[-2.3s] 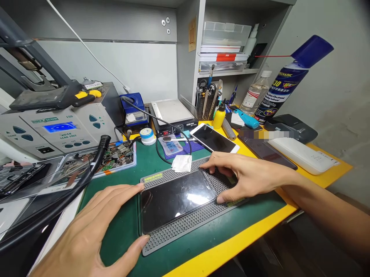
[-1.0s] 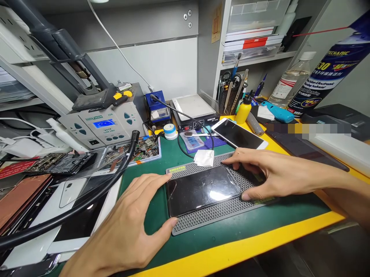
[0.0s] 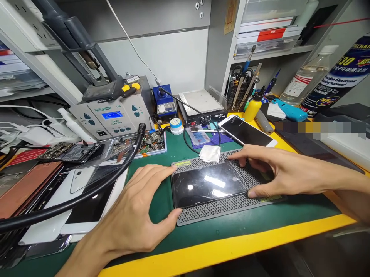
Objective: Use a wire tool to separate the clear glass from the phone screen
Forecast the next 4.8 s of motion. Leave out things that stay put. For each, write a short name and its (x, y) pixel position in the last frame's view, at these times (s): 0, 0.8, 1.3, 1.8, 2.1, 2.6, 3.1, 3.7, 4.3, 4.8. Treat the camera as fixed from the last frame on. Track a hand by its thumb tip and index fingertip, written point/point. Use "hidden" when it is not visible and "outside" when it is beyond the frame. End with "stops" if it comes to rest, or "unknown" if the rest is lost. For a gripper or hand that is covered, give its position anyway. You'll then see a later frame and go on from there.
clear glass screen protector: (209, 182) (210, 181) (213, 184) (216, 179) (218, 176) (220, 179) (217, 171) (206, 170) (199, 173) (200, 173)
left hand: (172, 203)/(178, 170) (173, 201)/(176, 166) (171, 200)/(173, 167) (175, 200)/(183, 155) (180, 198)/(189, 148) (191, 200)/(205, 157) (190, 186)/(182, 139) (187, 184)/(179, 145) (189, 187)/(181, 149) (188, 188)/(181, 150)
right hand: (251, 196)/(228, 158) (250, 198)/(227, 161) (254, 204)/(230, 161) (260, 193)/(239, 159) (262, 191)/(241, 158) (259, 189)/(242, 162) (264, 170)/(263, 146) (235, 199)/(215, 195) (226, 200)/(202, 190) (226, 199)/(203, 191)

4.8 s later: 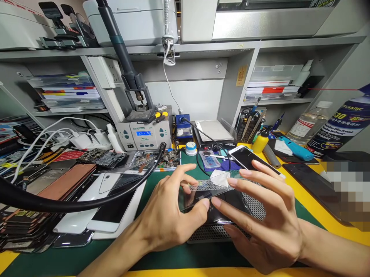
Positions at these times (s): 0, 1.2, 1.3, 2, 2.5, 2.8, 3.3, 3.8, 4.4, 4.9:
clear glass screen protector: (214, 191) (214, 190) (214, 189) (211, 191) (207, 186) (205, 184) (205, 185) (206, 185) (204, 184) (209, 186)
left hand: (204, 202)/(198, 169) (200, 205)/(197, 165) (199, 206)/(197, 165) (198, 205)/(197, 165) (193, 203)/(191, 164) (190, 200)/(191, 164) (192, 198)/(194, 168) (188, 197)/(192, 167) (188, 196)/(192, 165) (194, 196)/(196, 168)
right hand: (235, 217)/(217, 205) (239, 218)/(220, 208) (237, 218)/(219, 206) (236, 217)/(217, 206) (246, 202)/(231, 194) (256, 192)/(242, 185) (252, 202)/(238, 187) (255, 197)/(242, 183) (262, 179)/(250, 169) (238, 186)/(232, 192)

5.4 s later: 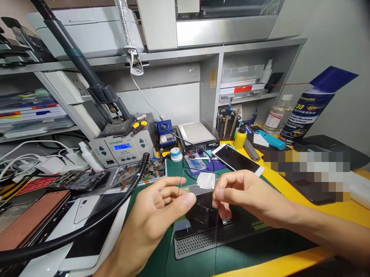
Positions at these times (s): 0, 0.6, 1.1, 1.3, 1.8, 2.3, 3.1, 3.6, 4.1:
clear glass screen protector: (195, 219) (196, 232) (197, 232) (197, 233) (196, 233) (199, 233) (199, 233) stops
left hand: (193, 191)/(187, 183) (205, 195)/(200, 210) (206, 197)/(200, 211) (206, 197)/(201, 212) (204, 195)/(201, 211) (199, 197)/(205, 203) (196, 197)/(198, 196) (199, 194)/(198, 206) (199, 196)/(192, 213)

